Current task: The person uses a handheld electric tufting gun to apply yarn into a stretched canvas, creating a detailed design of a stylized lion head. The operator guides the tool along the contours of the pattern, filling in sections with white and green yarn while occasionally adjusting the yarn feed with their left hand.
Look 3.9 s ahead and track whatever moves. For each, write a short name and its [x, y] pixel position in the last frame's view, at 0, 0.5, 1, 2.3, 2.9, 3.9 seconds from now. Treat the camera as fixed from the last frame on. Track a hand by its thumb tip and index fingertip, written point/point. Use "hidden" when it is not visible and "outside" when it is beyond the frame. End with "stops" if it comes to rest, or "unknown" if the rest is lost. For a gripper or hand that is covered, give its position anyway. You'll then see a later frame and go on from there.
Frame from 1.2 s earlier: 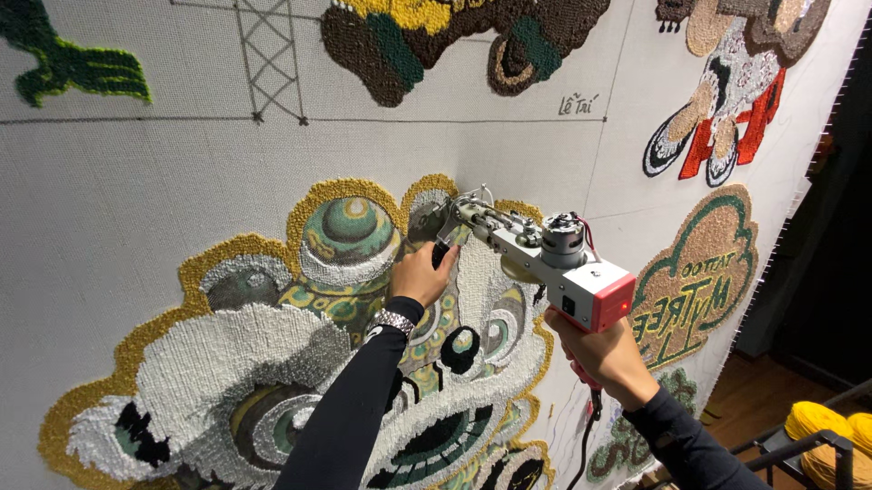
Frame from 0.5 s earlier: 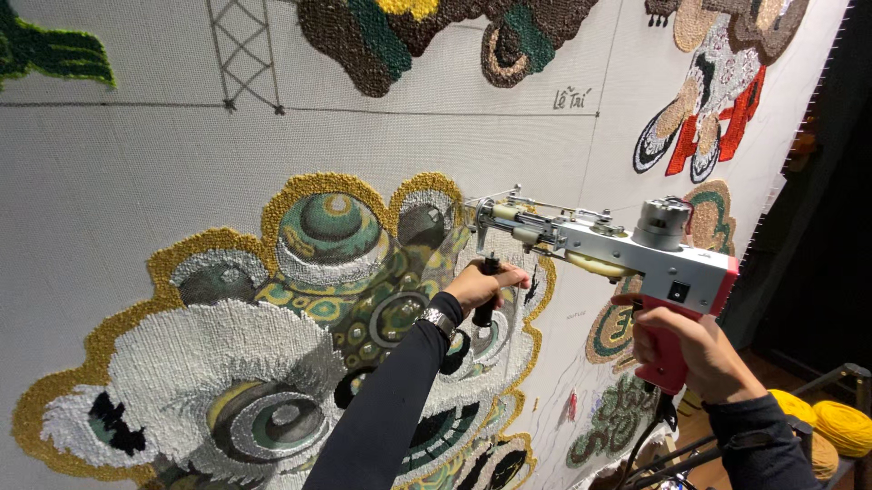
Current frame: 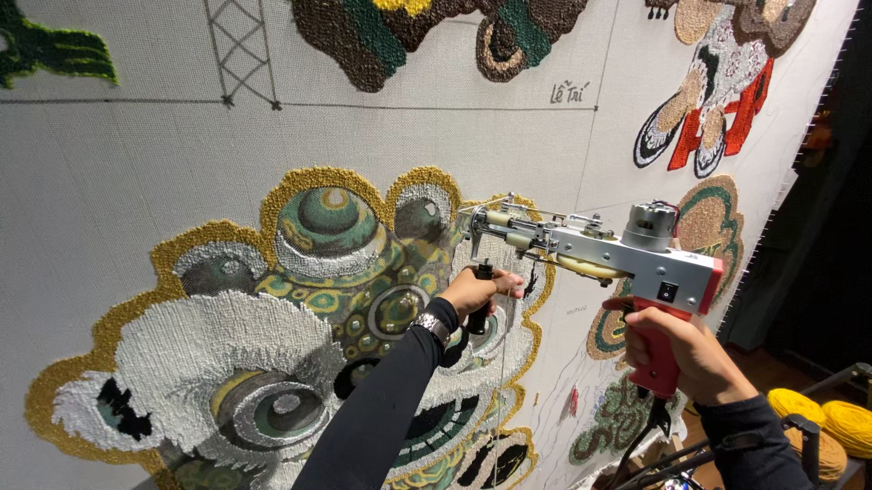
red and silver tufting gun: [620, 257] [612, 257] [589, 253] [549, 253] [538, 251] [523, 254]
left hand: [515, 278]/[519, 284] [508, 286]/[508, 294] [496, 267]/[491, 277] [457, 253]/[448, 266] [456, 251]/[448, 266] [447, 247]/[430, 260]
right hand: [634, 314]/[633, 325] [630, 313]/[609, 313] [599, 306]/[593, 313] [539, 300]/[533, 308] [537, 303]/[533, 309] [536, 310]/[549, 273]

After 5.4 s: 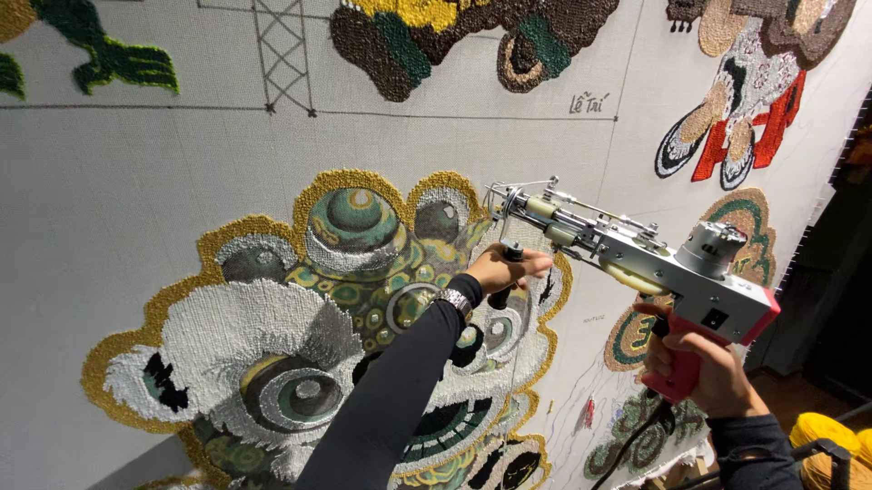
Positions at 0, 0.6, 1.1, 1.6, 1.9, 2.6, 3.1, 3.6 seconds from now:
red and silver tufting gun: [661, 271] [669, 310] [627, 337] [579, 373] [560, 399] [542, 458] outside outside
left hand: [546, 262]/[544, 263] [476, 237]/[457, 205] [514, 338]/[505, 325] [487, 395]/[493, 408] [464, 422]/[468, 435] outside outside outside
right hand: [672, 336]/[637, 306] [683, 377]/[649, 347] [654, 401]/[614, 378] [633, 393]/[613, 415] [607, 411]/[597, 444] [610, 458]/[577, 479] outside outside

